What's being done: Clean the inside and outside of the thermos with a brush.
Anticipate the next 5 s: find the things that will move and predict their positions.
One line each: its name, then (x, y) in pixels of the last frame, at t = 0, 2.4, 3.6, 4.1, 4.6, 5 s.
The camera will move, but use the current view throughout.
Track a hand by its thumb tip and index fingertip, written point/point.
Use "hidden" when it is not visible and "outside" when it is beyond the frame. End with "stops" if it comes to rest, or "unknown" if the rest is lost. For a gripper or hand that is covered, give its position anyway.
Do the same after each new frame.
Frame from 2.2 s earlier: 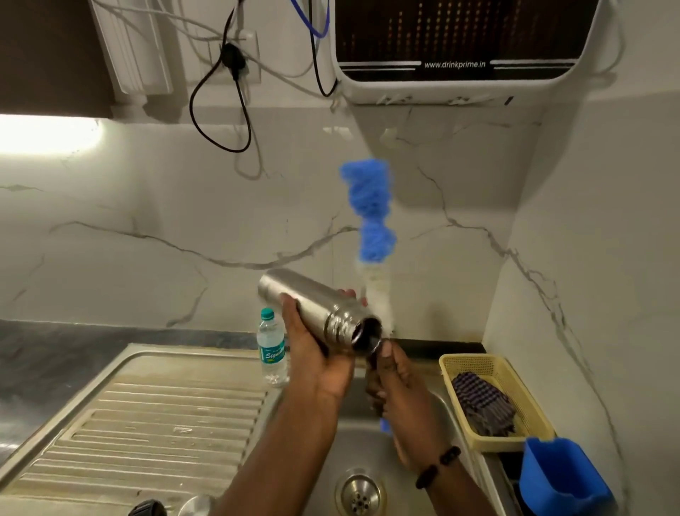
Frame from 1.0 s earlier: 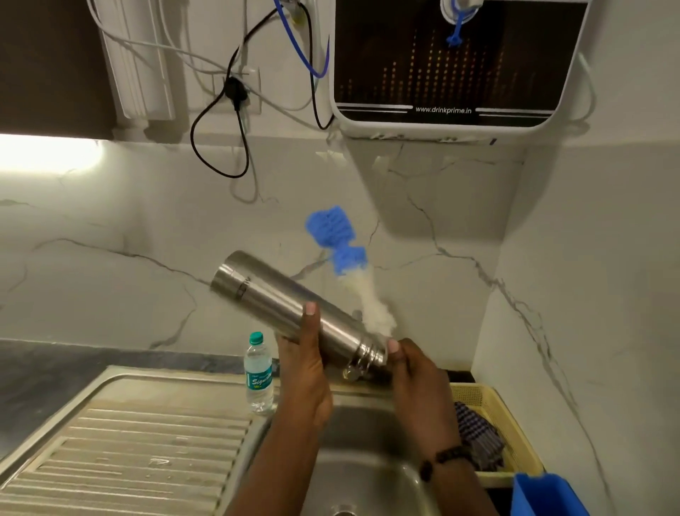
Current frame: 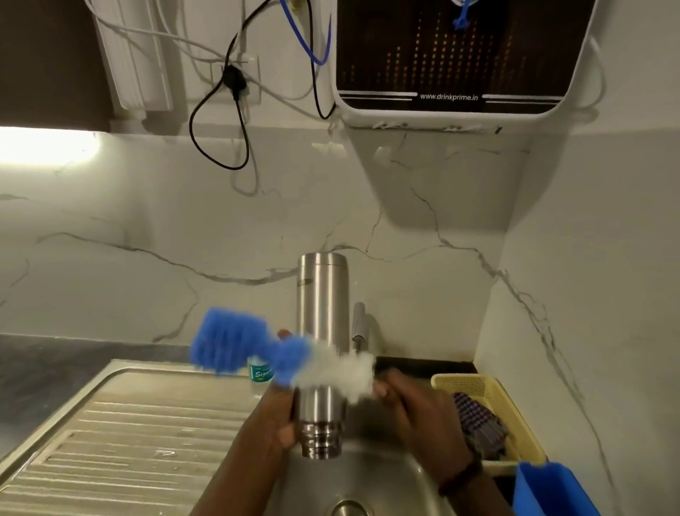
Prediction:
stainless steel thermos: (322, 346) (341, 371) hidden (338, 375) (327, 384) (349, 376)
blue and white bottle brush: (345, 372) (357, 372) (366, 359) (360, 372) (359, 392) (376, 343)
left hand: (309, 405)/(328, 381) (331, 365)/(346, 371) unknown
right hand: (379, 384)/(373, 382) (392, 381)/(393, 389) (403, 377)/(394, 385) (395, 381)/(391, 387) (395, 408)/(384, 406) (411, 352)/(421, 377)

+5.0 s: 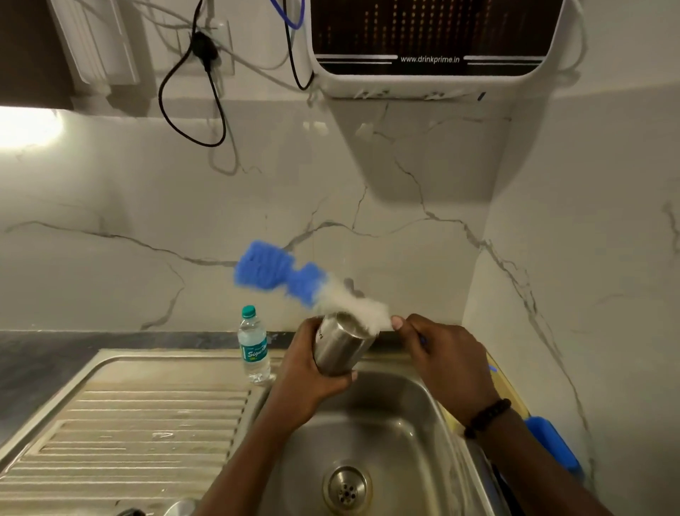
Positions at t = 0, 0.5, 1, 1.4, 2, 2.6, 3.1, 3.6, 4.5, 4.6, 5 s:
stainless steel thermos: (340, 347) (342, 346) (339, 349) (355, 351) (353, 341) (338, 356) (327, 343) (338, 361) (350, 367) (353, 372) (331, 375)
blue and white bottle brush: (364, 313) (362, 315) (351, 317) (354, 296) (388, 331) (368, 312) (417, 322) (420, 294) (378, 336) (379, 342) (375, 344)
left hand: (359, 375)/(332, 317) (358, 375)/(335, 317) (358, 372)/(332, 317) (364, 386)/(350, 316) (393, 357)/(351, 312) (362, 387)/(353, 329) (328, 347)/(300, 322) (316, 362)/(323, 368) (380, 369)/(349, 342) (383, 370)/(352, 343) (363, 400)/(351, 346)
right hand: (400, 319)/(409, 343) (395, 320)/(407, 350) (385, 323)/(405, 351) (384, 296)/(410, 334) (407, 355)/(386, 371) (392, 305)/(410, 340) (407, 351)/(399, 358) (386, 333)/(403, 344) (388, 359)/(370, 371) (389, 366)/(374, 379) (393, 350)/(396, 348)

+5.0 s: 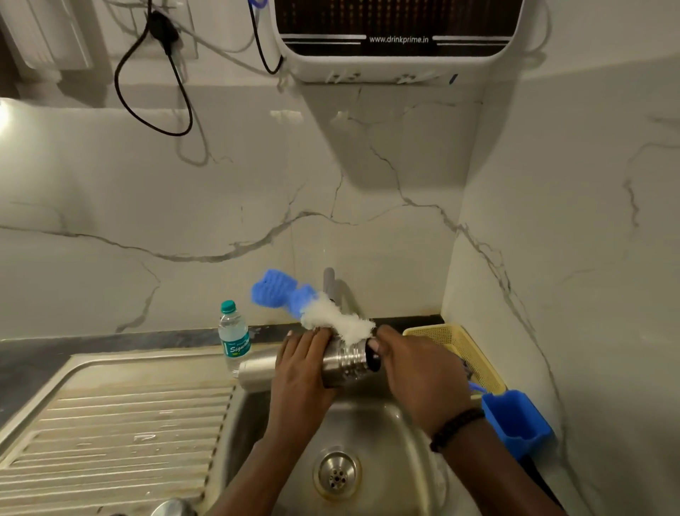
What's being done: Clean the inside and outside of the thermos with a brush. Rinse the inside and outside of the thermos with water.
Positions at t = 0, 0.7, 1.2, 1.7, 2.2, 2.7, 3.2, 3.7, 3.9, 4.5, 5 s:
stainless steel thermos: (313, 364) (356, 373) (388, 385) (394, 388) (388, 394) (383, 396) (369, 399) (347, 397) (329, 397) (316, 371) (304, 358)
blue and white bottle brush: (355, 330) (438, 350) (570, 331) (567, 362) (546, 377) (533, 370) (517, 358) (499, 354) stops
left hand: (347, 386)/(333, 334) (390, 384)/(348, 344) (422, 396)/(386, 348) (429, 400)/(394, 351) (420, 407)/(388, 360) (417, 407)/(382, 357) (401, 411)/(370, 361) (377, 399)/(345, 356) (357, 393)/(321, 348) (340, 370)/(310, 335) (327, 363)/(304, 328)
right hand: (374, 335)/(376, 333) (466, 361)/(463, 357) (611, 310)/(590, 313) (591, 330)/(586, 330) (556, 338)/(540, 337) (557, 363)/(540, 346) (523, 346)/(510, 330) (417, 395)/(407, 398) (381, 397)/(371, 396) (356, 342)/(358, 333) (327, 324)/(329, 314)

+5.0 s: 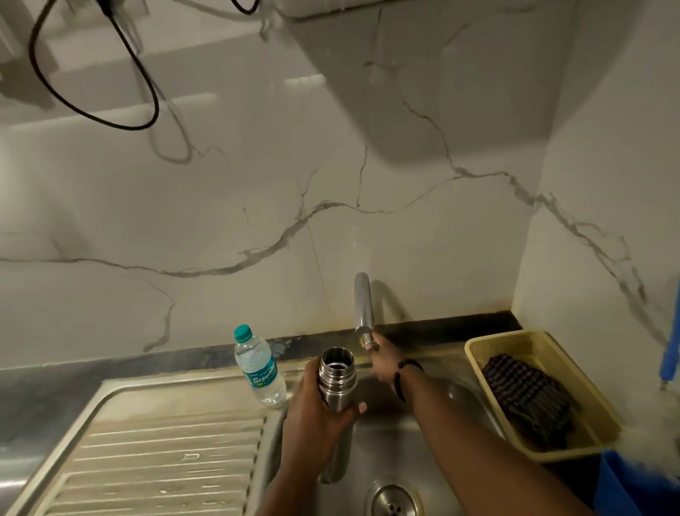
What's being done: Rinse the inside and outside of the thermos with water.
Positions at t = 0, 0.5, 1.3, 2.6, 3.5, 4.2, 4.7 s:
stainless steel thermos: (337, 404) (336, 395) (345, 400) (370, 390) (369, 385) (372, 390) (377, 400)
left hand: (368, 411)/(334, 362) (365, 397)/(327, 355) (375, 403)/(337, 360) (391, 385)/(363, 349) (390, 384)/(365, 345) (393, 389)/(366, 350) (347, 373)/(350, 362)
right hand: (365, 341)/(367, 326) (367, 337)/(361, 343) (369, 334)/(366, 332) (352, 398)/(361, 359) (369, 336)/(367, 339) (358, 417)/(364, 361) (362, 419)/(379, 384)

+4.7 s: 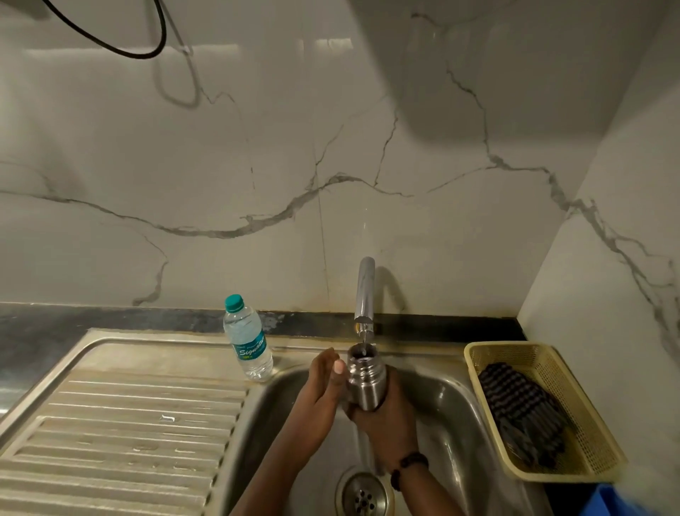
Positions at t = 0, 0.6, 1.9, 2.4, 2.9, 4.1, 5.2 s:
stainless steel thermos: (365, 392) (378, 403) (374, 348) (376, 392) (373, 366) (354, 355) (368, 389)
left hand: (339, 362)/(343, 349) (337, 382)/(355, 392) (389, 326)/(363, 312) (381, 317)/(384, 328) (391, 342)/(362, 331) (369, 342)/(344, 331) (382, 351)/(357, 325)
right hand: (347, 409)/(370, 376) (376, 393)/(354, 407) (356, 374)/(381, 342) (349, 399)/(367, 364) (357, 376)/(375, 343) (337, 370)/(362, 327) (339, 382)/(361, 338)

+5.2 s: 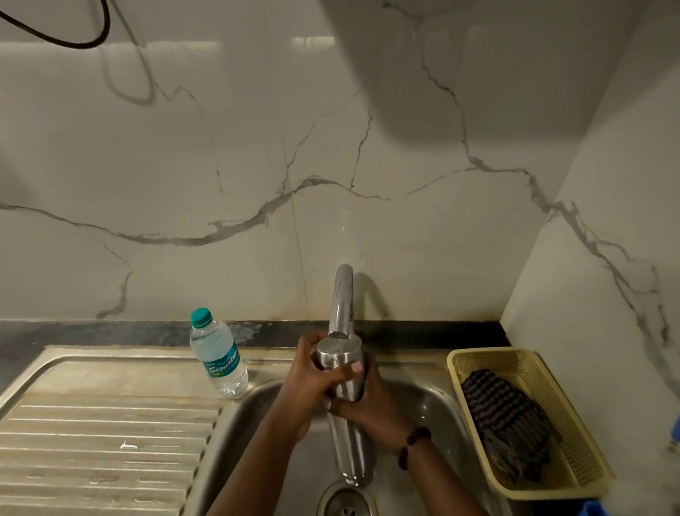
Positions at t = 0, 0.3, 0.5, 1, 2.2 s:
stainless steel thermos: (346, 406) (347, 379) (355, 388) (351, 391) (325, 385)
left hand: (360, 366)/(334, 337) (367, 347)/(331, 337) (360, 340)/(348, 340) (380, 367)/(337, 343) (293, 352)/(265, 337)
right hand: (316, 399)/(340, 350) (329, 387)/(340, 370) (330, 409)/(350, 359) (340, 377)/(340, 361) (379, 396)/(365, 403)

